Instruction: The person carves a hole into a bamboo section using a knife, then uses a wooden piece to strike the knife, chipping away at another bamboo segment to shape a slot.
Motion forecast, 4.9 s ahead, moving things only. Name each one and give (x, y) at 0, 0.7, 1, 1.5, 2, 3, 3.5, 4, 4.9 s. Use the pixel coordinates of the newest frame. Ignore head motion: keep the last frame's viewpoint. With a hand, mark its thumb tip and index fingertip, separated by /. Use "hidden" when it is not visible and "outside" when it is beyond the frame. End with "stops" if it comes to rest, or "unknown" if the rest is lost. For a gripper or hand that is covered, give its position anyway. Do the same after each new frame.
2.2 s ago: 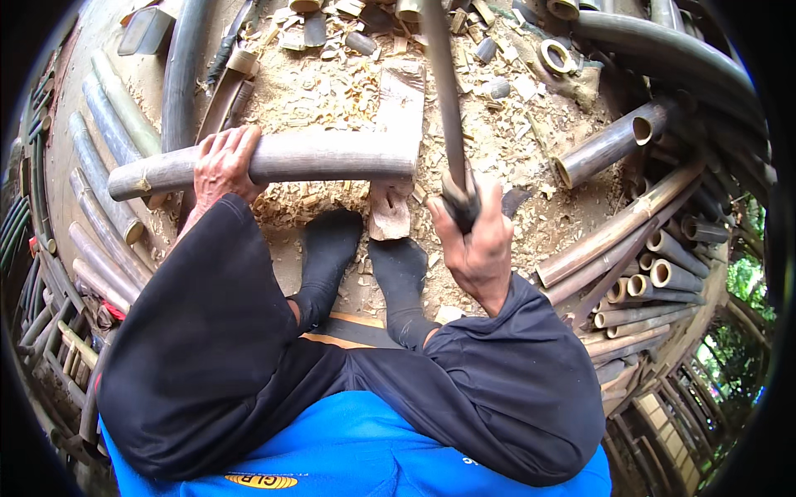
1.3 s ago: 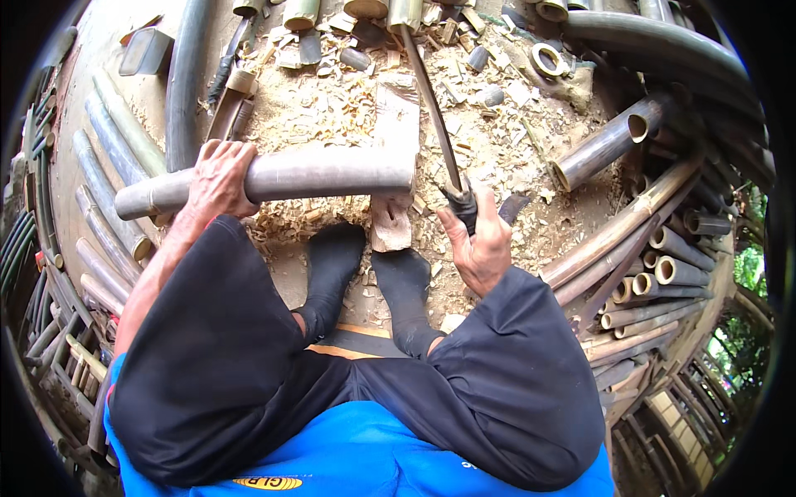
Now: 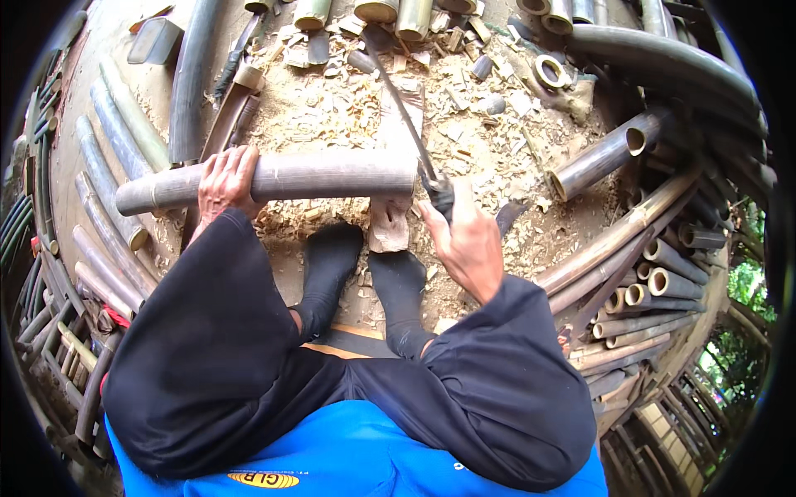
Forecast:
machete with black wrapped handle: (419, 147) (423, 155) (450, 149) (441, 161) (419, 153) (411, 140) (429, 150) (433, 150) (450, 152)
left hand: (264, 186)/(256, 149) (260, 200)/(263, 159) (260, 195)/(264, 157) (264, 188)/(267, 147) (265, 188)/(261, 145) (261, 205)/(263, 161) (263, 193)/(264, 149) (267, 187)/(267, 146) (273, 187)/(268, 146)
right hand: (428, 206)/(447, 189) (432, 205)/(449, 184) (436, 213)/(457, 184) (433, 215)/(458, 195) (430, 209)/(451, 195) (436, 206)/(452, 188) (445, 214)/(466, 187) (436, 213)/(458, 185) (439, 216)/(461, 190)

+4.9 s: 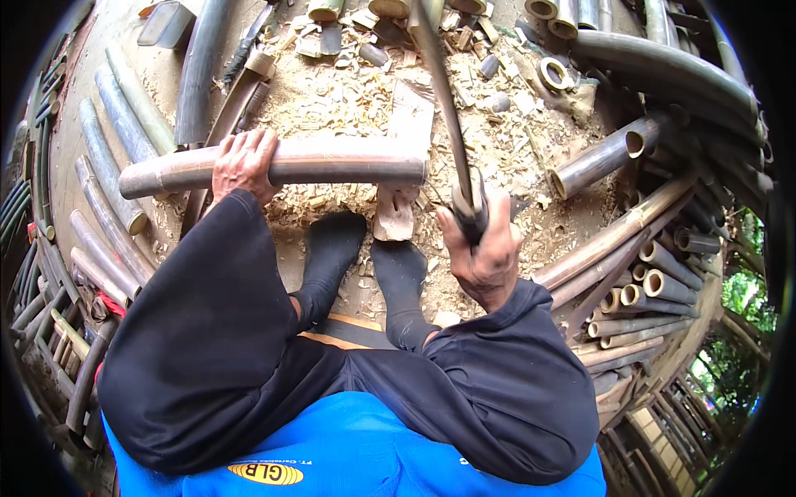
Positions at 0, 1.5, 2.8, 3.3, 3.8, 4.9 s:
dark brown bamboo section: (274, 163) (272, 162) (154, 69) (393, 129) (415, 160) (411, 168)
machete with black wrapped handle: (455, 143) (445, 159) (529, 115) stops
notched wooden block: (405, 134) (405, 134) (385, 109) (433, 88) (409, 77) (403, 77)
right hand: (441, 206)/(462, 182) (447, 204)/(464, 185) (429, 168)/(450, 119) (478, 126)/(470, 88) (408, 198)/(441, 169) (386, 202)/(426, 167)

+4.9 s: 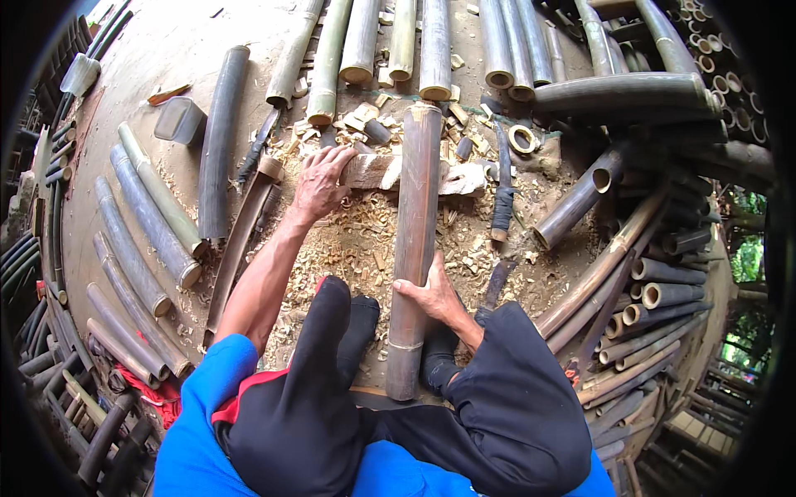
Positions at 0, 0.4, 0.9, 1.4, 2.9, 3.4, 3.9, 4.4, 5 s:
dark brown bamboo section: (413, 252) (413, 259) (416, 225) stops
steel knife with dark handle: (259, 144) (259, 144) (259, 144) (259, 144) (195, 160) (288, 123) (384, 138) (393, 168) (397, 171)
frayed wooden club: hidden hidden hidden hidden (453, 376) (559, 340) (497, 239) (559, 196) (459, 142)
left hand: (344, 187)/(353, 151) (346, 210)/(334, 170) (119, 298)/(120, 285) (194, 59)/(195, 45) (197, 176)/(197, 184) (282, 151)/(279, 158) (364, 151)/(340, 158) (373, 174)/(347, 174) (374, 182)/(350, 176)
right hand: (396, 283)/(425, 247) (402, 282)/(418, 238) (511, 345)/(513, 339) (547, 287)/(547, 277) (445, 398)/(480, 389) (555, 378)/(561, 341) (506, 321)/(528, 285) (547, 252)/(556, 220) (493, 192)/(493, 153)

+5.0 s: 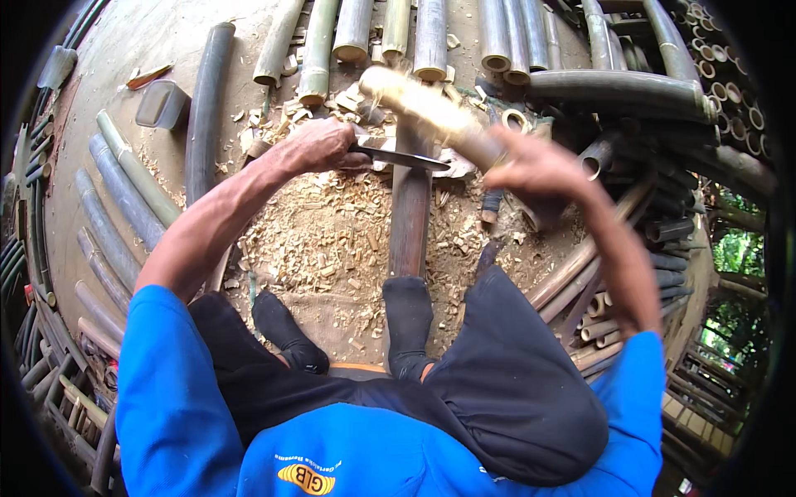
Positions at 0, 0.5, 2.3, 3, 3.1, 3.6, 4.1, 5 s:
steel knife with dark handle: (392, 157) (384, 158) (375, 214) (378, 210) (370, 209) (373, 203) (377, 204) (370, 194)
frayed wooden club: (454, 128) (472, 47) (542, 173) (448, 245) (441, 226) (445, 217) (442, 228) (443, 202)
left hand: (364, 163)/(339, 157) (360, 166)/(335, 158) (330, 220)/(326, 208) (330, 206)/(326, 206) (325, 207)/(321, 208) (327, 202)/(323, 203) (328, 200)/(322, 203) (327, 194)/(322, 194)
right hand: (486, 180)/(487, 140) (519, 120)/(514, 78) (524, 214)/(531, 197) (487, 219)/(484, 199) (484, 222)/(484, 204) (484, 219)/(479, 206) (489, 213)/(480, 199) (481, 183)/(482, 171)

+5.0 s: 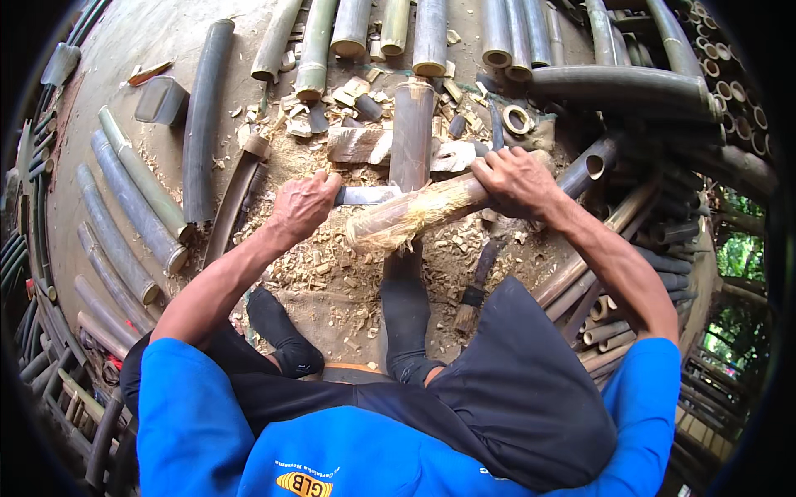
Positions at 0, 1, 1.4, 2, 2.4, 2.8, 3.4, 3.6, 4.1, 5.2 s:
steel knife with dark handle: (369, 195) (380, 160) (377, 160) (380, 159) (384, 163) (381, 172) (374, 223) (348, 151) (374, 210) (376, 204)
frayed wooden club: (442, 203) (510, 128) (496, 110) (424, 134) (433, 132) (567, 126) (521, 154) (506, 153) (475, 156) (437, 220)
left hand: (325, 193)/(320, 193) (358, 166)/(331, 163) (354, 167)/(324, 159) (364, 168)/(339, 163) (371, 174)/(345, 169) (344, 174)/(334, 174) (335, 224)/(331, 207) (315, 174)/(304, 179) (333, 210)/(323, 205) (329, 197)/(324, 196)
right hand: (480, 184)/(482, 171) (496, 207)/(519, 163) (472, 152)/(490, 104) (446, 206)/(458, 162) (449, 200)/(466, 165) (540, 170)/(535, 141) (504, 202)/(515, 163) (494, 203)/(508, 160) (474, 220)/(494, 165) (473, 209)/(467, 191)

